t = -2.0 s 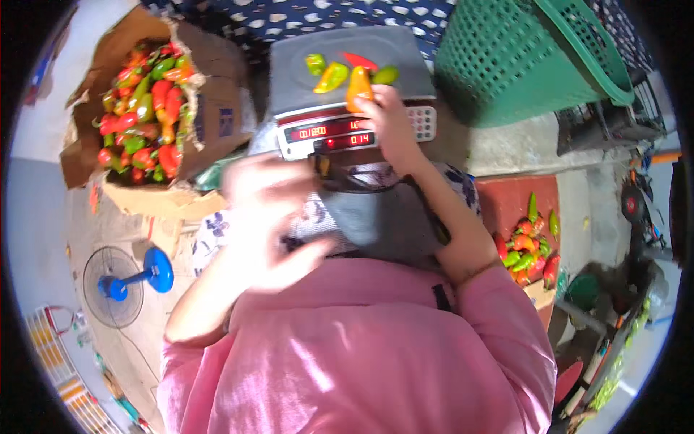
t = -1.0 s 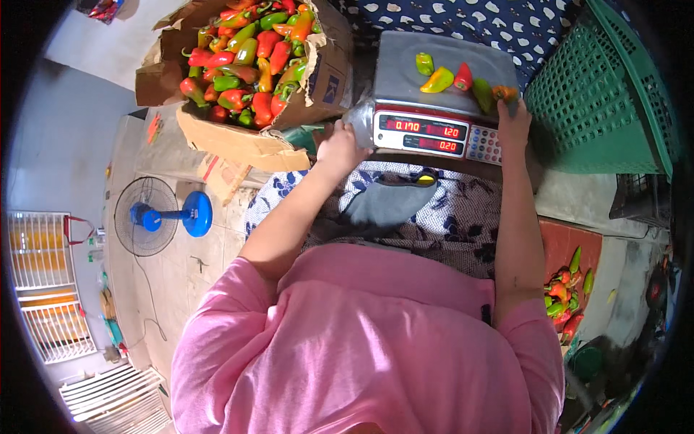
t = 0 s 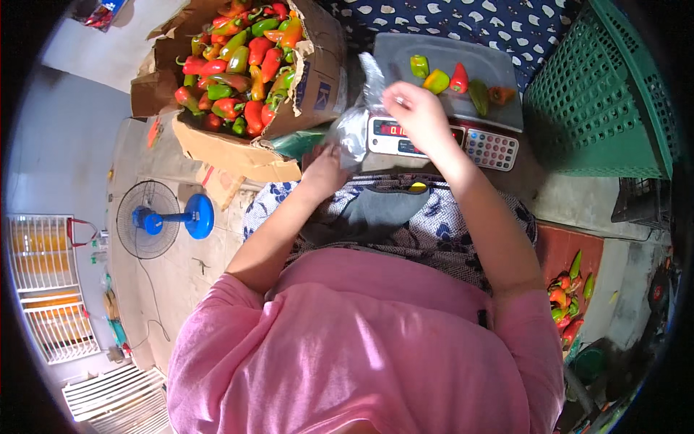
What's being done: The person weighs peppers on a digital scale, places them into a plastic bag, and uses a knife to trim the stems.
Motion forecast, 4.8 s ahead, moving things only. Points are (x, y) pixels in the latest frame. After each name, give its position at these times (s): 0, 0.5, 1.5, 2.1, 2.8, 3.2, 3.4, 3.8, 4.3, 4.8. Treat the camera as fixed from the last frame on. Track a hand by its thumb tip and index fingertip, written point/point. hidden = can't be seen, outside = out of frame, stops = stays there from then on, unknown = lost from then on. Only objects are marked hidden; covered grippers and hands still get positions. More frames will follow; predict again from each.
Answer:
clear plastic bag: hidden hidden (364, 160) (383, 163) (370, 151) (387, 151) (385, 150) (401, 148) (389, 145) (375, 139)
left hand: (343, 168)/(336, 154) (343, 175)/(339, 175) (354, 151)/(354, 156) (391, 186)/(376, 137) (359, 133)/(359, 129) (380, 150)/(378, 137) (385, 164)/(383, 147) (403, 178)/(415, 161) (361, 162)/(368, 150) (361, 170)/(360, 150)
right hand: (385, 104)/(384, 99) (391, 152)/(393, 138) (378, 173)/(383, 154) (390, 153)/(379, 153) (387, 151)/(385, 137) (386, 160)/(398, 159) (388, 161)/(401, 158) (413, 131)/(406, 147) (415, 134)/(413, 142) (403, 143)/(411, 140)

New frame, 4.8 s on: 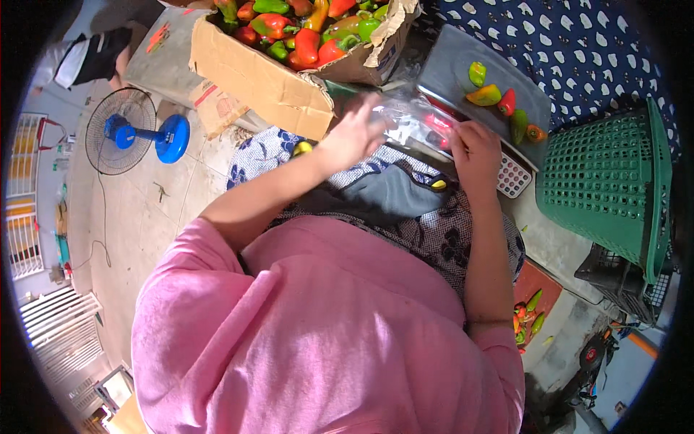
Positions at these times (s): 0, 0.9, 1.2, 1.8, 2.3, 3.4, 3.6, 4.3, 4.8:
clear plastic bag: (414, 122) (488, 145) (543, 200) (548, 265) (552, 171) (437, 169) (463, 126) (449, 157) (458, 173)
bundle of clear plastic bags: (399, 92) (401, 111) (390, 110) stops
left hand: (383, 144)/(391, 125) (388, 119)/(392, 108) (415, 214)/(441, 179) (459, 173)/(447, 173) (430, 93)/(427, 95) (412, 93)/(411, 94) (395, 65)/(395, 67) (431, 149)/(427, 134) (429, 175)/(423, 181)
right hand: (445, 137)/(451, 138) (579, 211)/(572, 202) (573, 229)/(560, 219) (634, 305)/(619, 306) (618, 240)/(609, 241) (461, 156)/(459, 153) (523, 159)/(521, 157) (454, 170)/(466, 164) (486, 157)/(475, 159)

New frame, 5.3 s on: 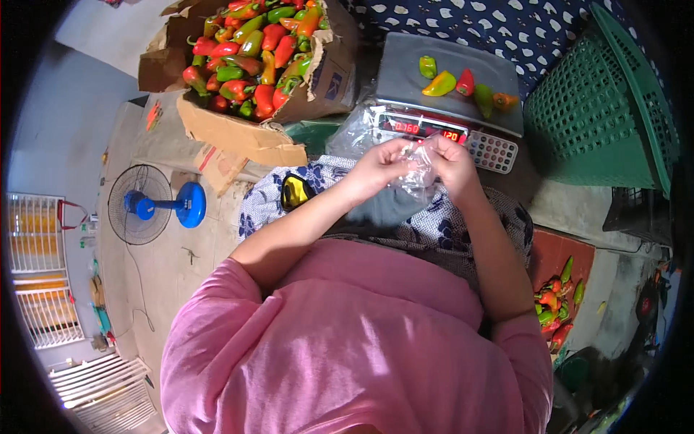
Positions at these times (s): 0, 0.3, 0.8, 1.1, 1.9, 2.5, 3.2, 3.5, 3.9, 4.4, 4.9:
clear plastic bag: (419, 171) (402, 143) (409, 140) (412, 153) (435, 163) (438, 144) (424, 166) (425, 162) (428, 168) (432, 173) (424, 158)
bundle of clear plastic bags: (354, 132) (354, 132) (354, 132) (354, 132) (354, 132) (356, 124) (377, 108) stops
left hand: (409, 160)/(416, 147) (364, 126)/(369, 130) (372, 145)/(361, 127) (392, 193)/(388, 173) (390, 205)/(395, 185) (362, 156)/(361, 151) (402, 169)/(406, 128) (383, 183)/(383, 172) (406, 149)/(405, 104) (433, 159)/(437, 130) (406, 168)/(390, 158)
right hand: (425, 147)/(417, 145) (435, 135)/(429, 141) (428, 141)/(430, 148) (392, 174)/(398, 182) (445, 134)/(438, 137) (441, 139)/(436, 133) (405, 179)/(399, 170) (454, 133)/(449, 134) (434, 142)/(424, 142) (436, 140)/(423, 140) (431, 142)/(421, 146)

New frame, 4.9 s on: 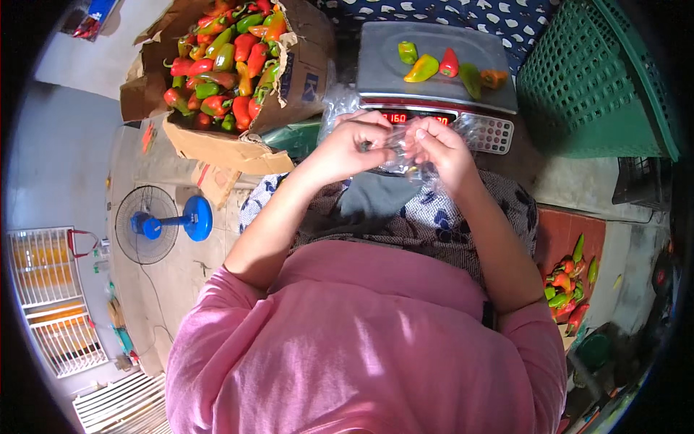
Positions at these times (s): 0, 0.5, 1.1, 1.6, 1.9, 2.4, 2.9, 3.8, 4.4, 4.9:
clear plastic bag: (412, 150) (417, 149) (412, 145) (417, 142) (437, 164) (438, 158) (419, 150) (415, 156) (423, 157) (413, 141)
left hand: (394, 161)/(376, 153) (389, 143)/(380, 136) (384, 160)/(366, 153) (396, 130)/(389, 127) (438, 154)/(432, 144) (422, 119)/(426, 110) (394, 163)/(400, 138) (403, 151)/(402, 149) (400, 140)/(404, 141) (371, 117)/(386, 122)
right hand: (419, 131)/(408, 137) (414, 130)/(409, 130) (423, 129)/(412, 132) (436, 124)/(424, 125) (438, 131)/(425, 133) (435, 125)/(418, 126) (434, 120)/(426, 118) (412, 141)/(408, 138) (405, 150)/(405, 144) (433, 131)/(425, 128)

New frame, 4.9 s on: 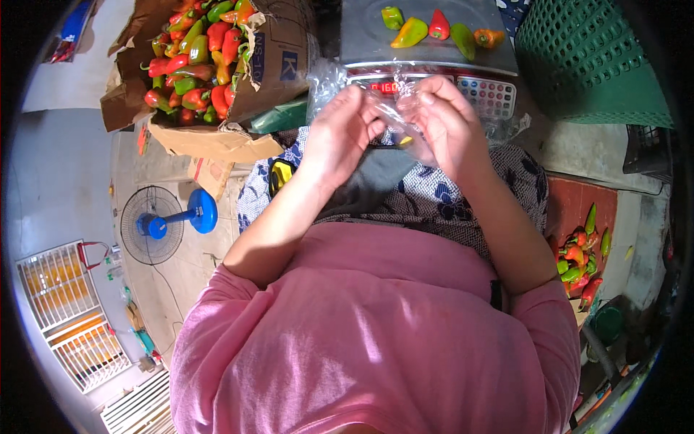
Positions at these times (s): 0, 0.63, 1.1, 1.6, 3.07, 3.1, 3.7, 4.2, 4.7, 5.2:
yellow-green pepper: (409, 34) (409, 34) (409, 34) (409, 34) (409, 34) (413, 29) (384, 34) (387, 54) (421, 70) (418, 65)
clear plastic bag: (401, 111) (375, 109) (380, 111) (374, 92) (421, 69) (424, 70) (417, 76) (400, 72) (415, 70) (415, 78)
left hand: (352, 89)/(370, 92) (354, 92)/(361, 91) (348, 96)/(360, 92) (348, 89)/(347, 81) (387, 20)/(390, 15) (401, 20)/(399, 10) (394, 35)/(380, 22) (359, 55)/(389, 62) (392, 70)/(397, 61) (387, 62)/(413, 67)
right hand: (422, 97)/(414, 95) (390, 119)/(396, 113) (390, 122)/(385, 114) (389, 122)/(390, 105) (468, 80)/(455, 54) (467, 81)/(455, 54) (445, 88)/(444, 58) (387, 127)/(367, 81) (402, 119)/(391, 70) (393, 123)/(387, 70)

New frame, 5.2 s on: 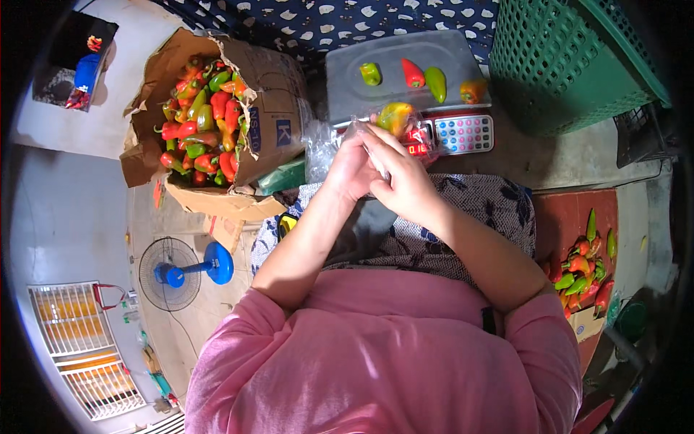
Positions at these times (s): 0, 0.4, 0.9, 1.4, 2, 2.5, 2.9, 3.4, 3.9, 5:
orange pepper: (473, 91) (473, 91) (481, 89) (470, 67) (409, 110) (413, 111) (398, 101) (388, 157) hidden (407, 161)
yellow-green pepper: (394, 118) (400, 124) (409, 131) hidden hidden hidden (410, 143) (419, 157) (398, 165) (438, 163)
clear plastic bag: (390, 132) (378, 135) (393, 142) (391, 143) (406, 130) (412, 121) (393, 116) (394, 130) (383, 137) (399, 133)
left hand: (366, 121)/(389, 121) (409, 162)/(410, 146) (468, 88)/(468, 77) (470, 84)/(472, 68) (405, 121)/(403, 106) (414, 138)/(418, 120) (406, 113)/(398, 101) (385, 150)/(395, 137) (359, 141)/(365, 135) (395, 162)/(404, 149)
right hand: (375, 177)/(362, 131) (405, 156)/(394, 113) (399, 140)/(391, 126) (403, 148)/(394, 120) (422, 123)/(415, 86) (420, 125)/(410, 86) (414, 123)/(406, 86) (415, 130)/(402, 93) (407, 135)/(393, 94) (421, 134)/(409, 87)

